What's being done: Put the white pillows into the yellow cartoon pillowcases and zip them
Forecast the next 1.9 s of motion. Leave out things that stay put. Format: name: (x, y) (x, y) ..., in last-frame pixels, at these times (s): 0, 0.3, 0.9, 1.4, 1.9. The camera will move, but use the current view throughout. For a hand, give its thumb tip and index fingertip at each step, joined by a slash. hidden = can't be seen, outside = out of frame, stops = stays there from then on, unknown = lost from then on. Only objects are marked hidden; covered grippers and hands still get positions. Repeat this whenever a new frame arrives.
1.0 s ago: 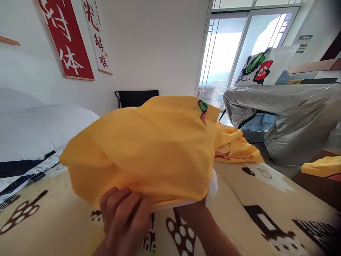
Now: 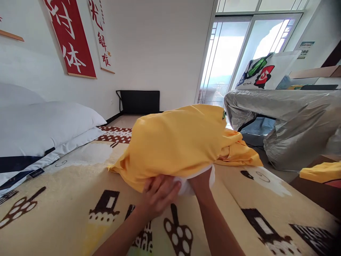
white pillow: (181, 181) (156, 158) (149, 157) (148, 174) (147, 193)
yellow cartoon pillowcase: (173, 144) (149, 127) (142, 127) (144, 154) (84, 182)
left hand: (168, 190)/(176, 184) (127, 161)/(132, 150) (111, 156)/(110, 161) (177, 223)/(177, 238) (144, 181)/(148, 162)
right hand: (183, 158)/(190, 143) (144, 179)/(143, 158) (140, 181)/(135, 164) (162, 198)/(154, 197) (119, 236)/(110, 232)

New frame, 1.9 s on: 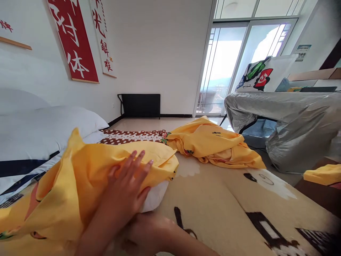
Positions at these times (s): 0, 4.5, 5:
white pillow: (152, 196) hidden outside
yellow cartoon pillowcase: (91, 185) outside (178, 214)

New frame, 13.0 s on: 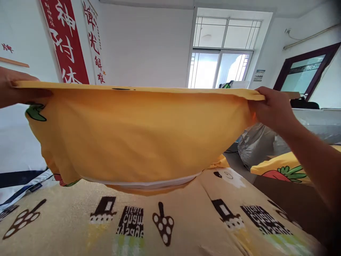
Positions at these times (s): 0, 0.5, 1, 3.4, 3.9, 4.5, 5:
white pillow: (141, 184) (184, 237) (133, 226) (128, 189) (131, 186) (132, 184) (126, 184)
yellow cartoon pillowcase: (139, 137) (115, 174) (127, 191) (137, 205) (137, 204) (142, 198) (146, 197)
right hand: (246, 104)/(246, 105) (210, 112)/(211, 115) (191, 125)/(190, 117) (167, 204)/(166, 205) (165, 181)/(164, 182) (180, 173)/(176, 171) (187, 171)/(180, 168)

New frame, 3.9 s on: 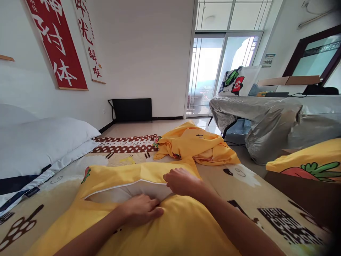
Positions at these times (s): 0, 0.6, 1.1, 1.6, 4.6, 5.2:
white pillow: (133, 192) (135, 189) (128, 190) (129, 200) (136, 198) (134, 201)
yellow cartoon pillowcase: (141, 213) (147, 205) (151, 204) (152, 198) stops
left hand: (164, 209)/(158, 213) (173, 198)/(168, 201) (187, 190)/(180, 197) (190, 188)/(187, 191) unknown
right hand: (172, 185)/(171, 186) (189, 174)/(184, 172) (197, 173)/(189, 169) (194, 168)/(188, 164) (188, 169)/(183, 165) (193, 170)/(187, 162)

